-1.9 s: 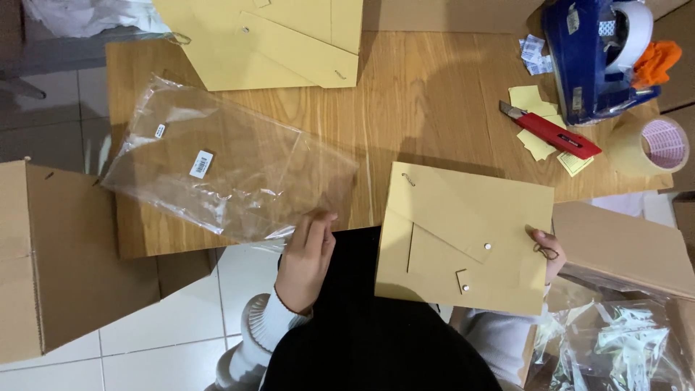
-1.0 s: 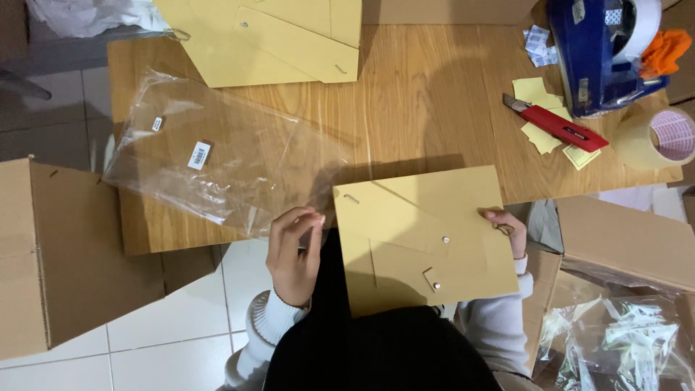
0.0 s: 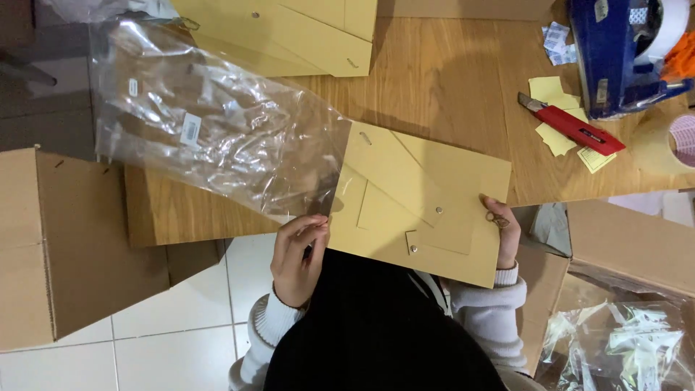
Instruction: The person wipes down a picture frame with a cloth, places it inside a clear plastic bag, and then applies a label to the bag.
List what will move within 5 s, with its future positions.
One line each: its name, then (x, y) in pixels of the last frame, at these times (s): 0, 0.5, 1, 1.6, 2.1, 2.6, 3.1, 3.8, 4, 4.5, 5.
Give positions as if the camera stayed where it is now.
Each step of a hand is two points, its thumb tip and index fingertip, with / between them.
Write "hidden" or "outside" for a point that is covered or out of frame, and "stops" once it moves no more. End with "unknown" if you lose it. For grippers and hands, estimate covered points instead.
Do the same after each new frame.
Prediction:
picture frame with green leaf corners and yellow back: (419, 204) (414, 197) (394, 196) (390, 193) (385, 197) (370, 194) (362, 188) (366, 187) (368, 189) (354, 184) (342, 185)
clear plastic bag with barcode sticker: (217, 125) (227, 94) (228, 91) (215, 103) (195, 114) (184, 115) (174, 111) (182, 121) (180, 124) (160, 128) (163, 143)
left hand: (325, 227)/(327, 229) (307, 216)/(308, 211) (309, 212)/(313, 212) (257, 215)/(233, 201) (250, 213)/(237, 195) (254, 207)/(260, 190) (263, 203)/(256, 187) (215, 192)/(243, 170) (238, 190)/(242, 176) (239, 209)/(245, 189) (260, 209)/(246, 189)
right hand: (492, 203)/(489, 198) (476, 199)/(469, 189) (454, 212)/(453, 199) (449, 211)/(448, 199) (445, 213)/(445, 197) (431, 211)/(430, 198) (428, 216)/(420, 205) (440, 221)/(434, 204) (430, 220)/(433, 210) (415, 213)/(412, 203) (434, 226)/(407, 197)

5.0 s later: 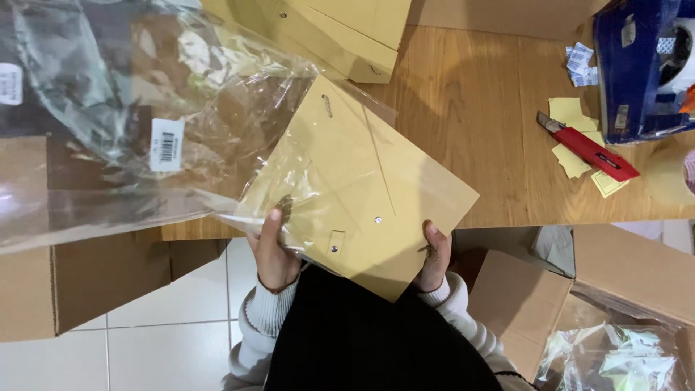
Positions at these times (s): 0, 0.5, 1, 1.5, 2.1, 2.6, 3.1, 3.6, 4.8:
picture frame with green leaf corners and yellow back: (357, 190) (362, 193) (356, 195) (361, 195) (376, 181) (368, 164) (366, 164) (368, 171) (367, 161)
clear plastic bag with barcode sticker: (179, 136) (200, 136) (207, 136) (201, 144) (223, 106) (250, 83) (247, 87) (227, 108) (261, 101)
left hand: (273, 209)/(258, 188) (288, 196)/(193, 203) (337, 165)/(329, 130) (406, 156)/(376, 144) (352, 214)/(283, 158) (250, 171)/(263, 150) (252, 177)/(268, 155) (190, 152)/(223, 131) (272, 162)/(277, 149)
right hand: (447, 239)/(420, 207) (434, 242)/(421, 222) (422, 219)/(428, 200) (420, 227)/(430, 208) (435, 220)/(432, 189) (445, 197)/(427, 181) (446, 198)/(426, 182) (446, 194)/(426, 184) (433, 194)/(421, 177)

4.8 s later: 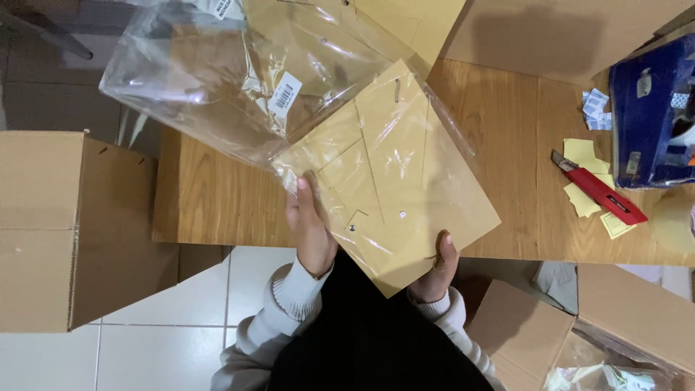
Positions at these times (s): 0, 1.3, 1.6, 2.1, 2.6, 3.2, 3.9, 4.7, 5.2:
picture frame with green leaf corners and yellow back: (391, 180) (387, 186) (380, 181) (392, 174) (354, 249) (348, 207) (363, 152) (346, 143) (371, 157)
clear plastic bag with barcode sticker: (293, 114) (289, 124) (292, 121) (309, 117) (224, 207) (213, 163) (284, 96) (269, 84) (293, 103)
left hand: (299, 173)/(302, 160) (232, 173)/(268, 141) (277, 181)/(291, 166) (278, 186)/(259, 168) (346, 280)/(325, 172) (415, 253)/(369, 204) (288, 160)/(267, 141) (294, 169)/(274, 152) (190, 138)/(188, 126)
right hand: (454, 219)/(442, 201) (455, 219)/(439, 199) (444, 230)/(434, 214) (458, 243)/(441, 215) (446, 297)/(439, 262) (403, 272)/(445, 248) (442, 229)/(446, 204) (401, 241)/(409, 211) (431, 237)/(433, 210)

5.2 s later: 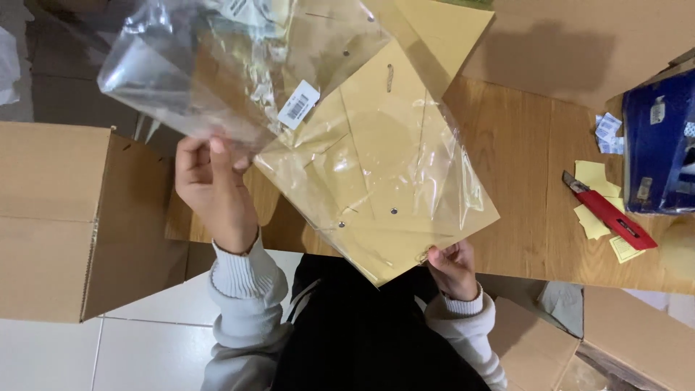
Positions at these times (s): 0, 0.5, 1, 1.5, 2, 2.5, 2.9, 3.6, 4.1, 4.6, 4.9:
picture frame with green leaf corners and yellow back: (380, 169) (388, 172) (380, 165) (380, 169) (402, 184) (489, 177) (394, 187) (415, 195) (413, 195) (403, 193) (392, 182)
clear plastic bag with barcode sticker: (309, 114) (320, 111) (327, 105) (342, 106) (390, 124) (519, 130) (366, 117) (386, 130) (383, 126) (371, 126) (358, 119)
left hand: (211, 144)/(209, 133) (243, 146)/(267, 128) (286, 148)/(291, 134) (260, 171)/(281, 135) (381, 259)/(362, 225) (337, 230)/(341, 185) (245, 83)/(250, 71) (285, 78)/(273, 86) (293, 86)/(296, 83) (314, 149)/(325, 121) (320, 157)/(328, 144)
right hand: (435, 252)/(439, 225) (432, 254)/(437, 225) (418, 249)/(421, 222) (432, 242)/(426, 207) (440, 265)/(417, 221) (412, 284)/(433, 249) (406, 278)/(406, 254) (429, 279)/(439, 246) (432, 280)/(445, 245) (416, 280)/(428, 243) (416, 268)/(427, 233)

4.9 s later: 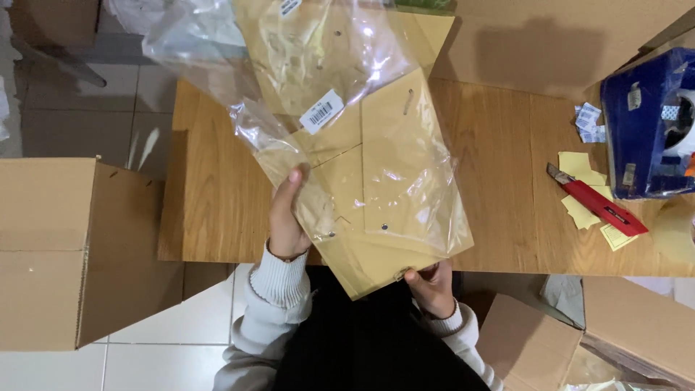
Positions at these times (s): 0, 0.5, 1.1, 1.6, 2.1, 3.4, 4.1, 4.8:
picture frame with green leaf corners and yellow back: (374, 187) (422, 226) (305, 222) (297, 215) (329, 254) (348, 271) stops
clear plastic bag with barcode sticker: (335, 128) (346, 137) (272, 194) (266, 190) (319, 200) (345, 214) (350, 217) (349, 220)
left hand: (298, 168)/(307, 155) (276, 308)/(279, 171) (224, 222)/(251, 211) (262, 225)/(266, 226) (284, 246)/(286, 226) (306, 273)/(295, 254) (306, 273)/(301, 255) (315, 272)/(299, 252)
right hand: (406, 270)/(414, 234) (454, 277)/(456, 251) (360, 274)/(344, 272) (346, 267)/(328, 265) (427, 222)/(399, 186) (416, 223)/(405, 207) (430, 161)/(417, 175) (397, 227)/(397, 203)

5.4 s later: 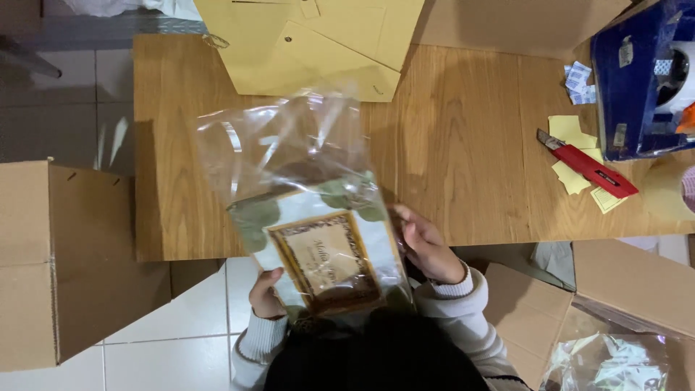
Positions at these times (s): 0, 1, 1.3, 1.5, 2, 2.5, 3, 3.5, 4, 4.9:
picture frame with green leaf corners and yellow back: (323, 258) (282, 221) (287, 222) (288, 220) (293, 248) (362, 255) (347, 251) (324, 238) (343, 256) (347, 260)
clear plastic bag with barcode sticker: (306, 206) (231, 181) (238, 175) (237, 174) (265, 180) (366, 206) (342, 196) (301, 179) (331, 199) (339, 213)
left hand: (266, 270)/(265, 268) (227, 251)/(226, 238) (238, 250)/(240, 236) (232, 249)/(234, 227) (236, 255)/(237, 225) (311, 252)/(310, 234) (303, 251)/(297, 230) (268, 251)/(267, 243) (292, 261)/(285, 240) (297, 275)/(301, 264)
right hand: (410, 218)/(376, 203) (390, 246)/(411, 206) (388, 245)/(396, 218) (378, 252)/(388, 232) (429, 227)/(413, 213) (456, 130)/(437, 121) (415, 174)/(417, 153) (434, 204)/(400, 161) (392, 238)/(385, 205) (395, 248)/(385, 222)

